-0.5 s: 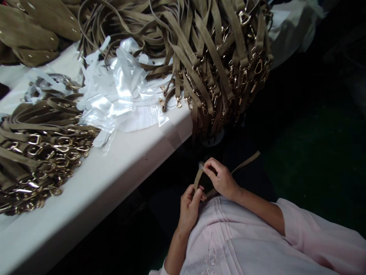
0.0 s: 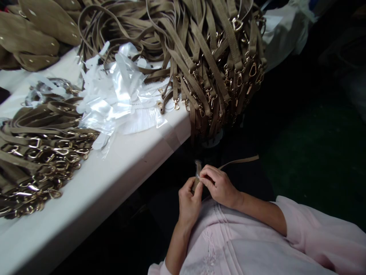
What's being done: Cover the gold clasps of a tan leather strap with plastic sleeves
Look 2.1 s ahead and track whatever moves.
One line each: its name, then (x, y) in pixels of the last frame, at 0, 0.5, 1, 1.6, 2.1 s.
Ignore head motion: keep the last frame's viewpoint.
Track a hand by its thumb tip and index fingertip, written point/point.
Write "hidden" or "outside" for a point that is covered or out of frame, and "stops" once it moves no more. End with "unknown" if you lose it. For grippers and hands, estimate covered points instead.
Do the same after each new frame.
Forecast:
tan leather strap with gold clasp: (224, 165) (232, 172) (227, 169) (235, 176) (229, 171)
left hand: (201, 182)/(203, 181) (201, 183)/(202, 184) (205, 188)/(203, 176) (202, 185)/(197, 178) (199, 179)/(196, 174)

